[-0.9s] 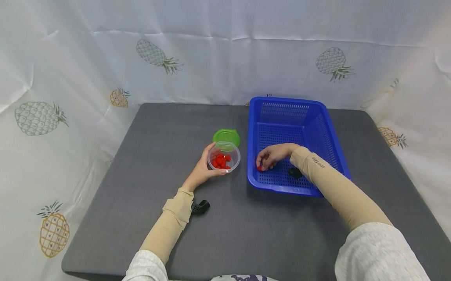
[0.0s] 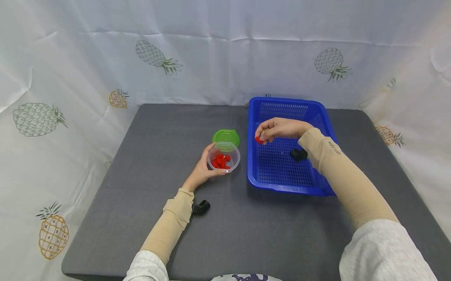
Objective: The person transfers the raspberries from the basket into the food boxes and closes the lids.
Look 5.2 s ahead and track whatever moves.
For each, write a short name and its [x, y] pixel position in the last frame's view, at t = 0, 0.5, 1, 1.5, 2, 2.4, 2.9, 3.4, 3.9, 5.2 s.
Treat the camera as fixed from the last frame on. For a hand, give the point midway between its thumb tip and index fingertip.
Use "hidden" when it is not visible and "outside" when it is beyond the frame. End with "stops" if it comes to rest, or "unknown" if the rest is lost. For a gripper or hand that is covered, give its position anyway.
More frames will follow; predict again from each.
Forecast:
red raspberry: [259, 140] [236, 136] [220, 145] [222, 150] hidden hidden hidden hidden hidden hidden
green plastic lid: [226, 139] [226, 139] [226, 139] [226, 139] [226, 139] [226, 139] [226, 139] [226, 139] [226, 139] [219, 112]
left hand: [220, 158] [218, 157] [218, 157] [218, 157] [219, 157] [218, 156] [205, 138] [197, 121] [204, 122] [202, 104]
right hand: [259, 139] [235, 135] [219, 144] [219, 148] [219, 145] [218, 142] [220, 121] [230, 109] [221, 123] [228, 106]

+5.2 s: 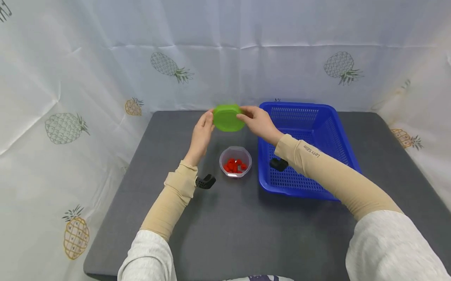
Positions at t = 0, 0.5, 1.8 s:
green plastic lid: [229, 118] [236, 140] [236, 160]
left hand: [213, 110] [225, 149] [228, 170]
right hand: [237, 112] [247, 150] [245, 171]

